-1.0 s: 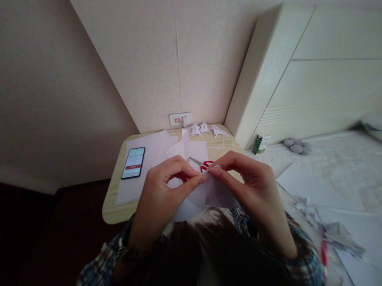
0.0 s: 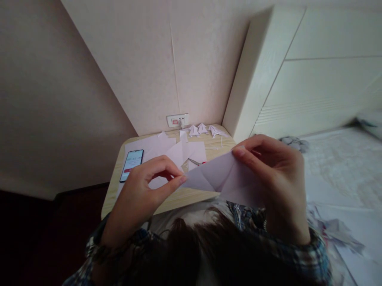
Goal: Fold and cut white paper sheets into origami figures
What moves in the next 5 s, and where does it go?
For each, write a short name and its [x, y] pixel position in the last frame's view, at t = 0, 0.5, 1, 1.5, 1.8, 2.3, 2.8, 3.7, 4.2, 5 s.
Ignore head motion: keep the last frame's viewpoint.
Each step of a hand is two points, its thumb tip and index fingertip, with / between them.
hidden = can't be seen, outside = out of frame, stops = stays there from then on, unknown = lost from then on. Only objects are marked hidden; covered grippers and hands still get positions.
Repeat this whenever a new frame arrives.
folded white paper triangle: [227, 178] [210, 153] [209, 161] [213, 163] [213, 163] [212, 163] [213, 163] [214, 165] [211, 169] [198, 169]
left hand: [183, 176]/[181, 186] [209, 177]/[204, 167] [194, 171]/[195, 175] [193, 168]/[195, 172] [194, 167]/[195, 173] [195, 169]/[195, 177] [194, 169]/[195, 175] [195, 167]/[198, 179] [192, 170]/[195, 180] [179, 166]/[180, 177]
right hand: [234, 148]/[237, 155] [241, 137]/[242, 145] [213, 161]/[222, 166] [211, 165]/[222, 165] [210, 165]/[220, 165] [213, 161]/[222, 165] [212, 168]/[221, 166] [213, 159]/[212, 158] [212, 158]/[218, 170] [207, 161]/[214, 179]

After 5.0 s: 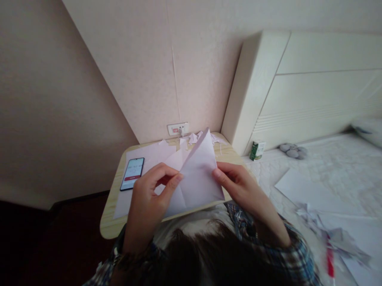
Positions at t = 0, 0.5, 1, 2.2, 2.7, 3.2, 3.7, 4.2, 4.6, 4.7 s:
folded white paper triangle: [198, 177] [188, 174] [184, 171] [204, 187] [205, 188] [207, 195] [199, 184] [188, 171] [183, 171] [183, 172]
left hand: [180, 174]/[181, 185] [170, 170]/[172, 180] [167, 167]/[170, 178] [187, 179]/[188, 190] [189, 181]/[190, 190] [190, 183]/[192, 193] [182, 176]/[183, 187] [174, 170]/[174, 177] stops
right hand: [206, 170]/[214, 187] [205, 169]/[214, 191] [201, 175]/[207, 188] [211, 171]/[214, 173] [215, 169]/[218, 171] [224, 160]/[231, 173] [212, 165]/[215, 175] [201, 167]/[209, 181] [199, 164]/[210, 182] [203, 162]/[213, 183]

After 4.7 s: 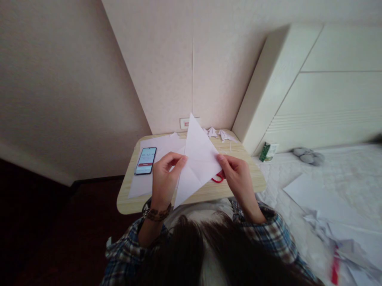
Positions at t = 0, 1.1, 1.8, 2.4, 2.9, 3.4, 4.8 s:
folded white paper triangle: [196, 161] [199, 160] [201, 167] [202, 163] [206, 169] [208, 184] [194, 164]
left hand: [185, 157]/[186, 163] [191, 166]/[189, 173] [194, 168]/[186, 181] [193, 166]/[184, 184] [195, 168]/[190, 183] [198, 177]/[194, 191] [190, 165]/[186, 177]
right hand: [215, 153]/[223, 174] [221, 155]/[225, 173] [217, 159]/[222, 172] [213, 162]/[224, 171] [212, 167]/[212, 162] [216, 163]/[220, 165] [207, 168]/[206, 156]

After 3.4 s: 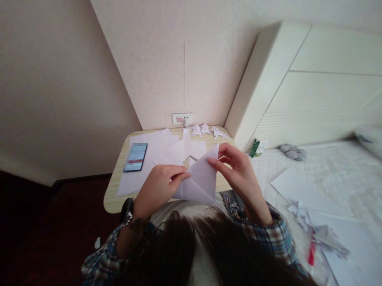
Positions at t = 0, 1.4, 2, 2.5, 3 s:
folded white paper triangle: [200, 180] [184, 162] [184, 154] [179, 160] hidden
red-handled scissors: [193, 159] [193, 159] [193, 159] [203, 165] [212, 158]
left hand: [190, 173]/[185, 187] [182, 160]/[177, 173] [179, 155]/[181, 157] [179, 158]/[178, 154] unknown
right hand: [208, 159]/[211, 161] [199, 163]/[198, 152] [207, 150]/[206, 157] [199, 162]/[200, 157] [208, 159]/[210, 156]

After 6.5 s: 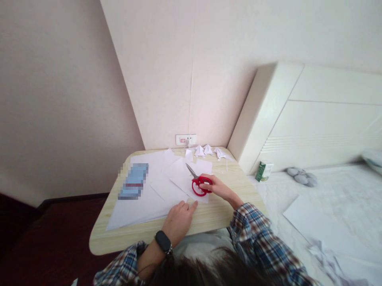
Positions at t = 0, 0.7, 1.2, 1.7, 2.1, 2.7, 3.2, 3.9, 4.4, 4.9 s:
folded white paper triangle: [191, 188] [191, 188] [191, 188] [191, 188] [191, 188] [194, 185] [190, 179] [176, 148] [168, 86] [167, 89]
red-handled scissors: [198, 181] [183, 183] [175, 179] [168, 175] [192, 165] [217, 179] [219, 182] stops
right hand: [196, 186]/[193, 181] [182, 188]/[178, 181] unknown

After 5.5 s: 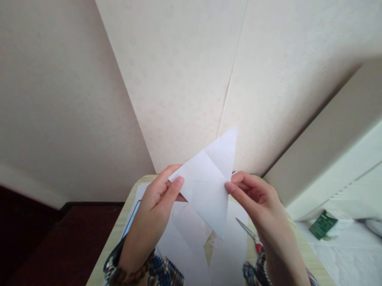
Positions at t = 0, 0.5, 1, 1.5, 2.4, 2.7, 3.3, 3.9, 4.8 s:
folded white paper triangle: [208, 180] [213, 184] [212, 185] [214, 186] [213, 187] [216, 188] [222, 192] [227, 195] [220, 184]
left hand: [188, 174]/[194, 169] [188, 179]/[190, 186] [187, 179]/[194, 177] [193, 185]/[192, 172] [193, 187]/[192, 168] [193, 187]/[194, 169] [203, 193]/[205, 176] [211, 196]/[213, 183] [194, 183]/[191, 202]
right hand: [223, 184]/[226, 193] [226, 184]/[230, 197] [227, 184]/[230, 198] [226, 185]/[230, 197] [226, 186]/[226, 195] [228, 184]/[226, 195] [225, 192]/[225, 191] [229, 192]/[225, 189] [226, 187]/[220, 188]

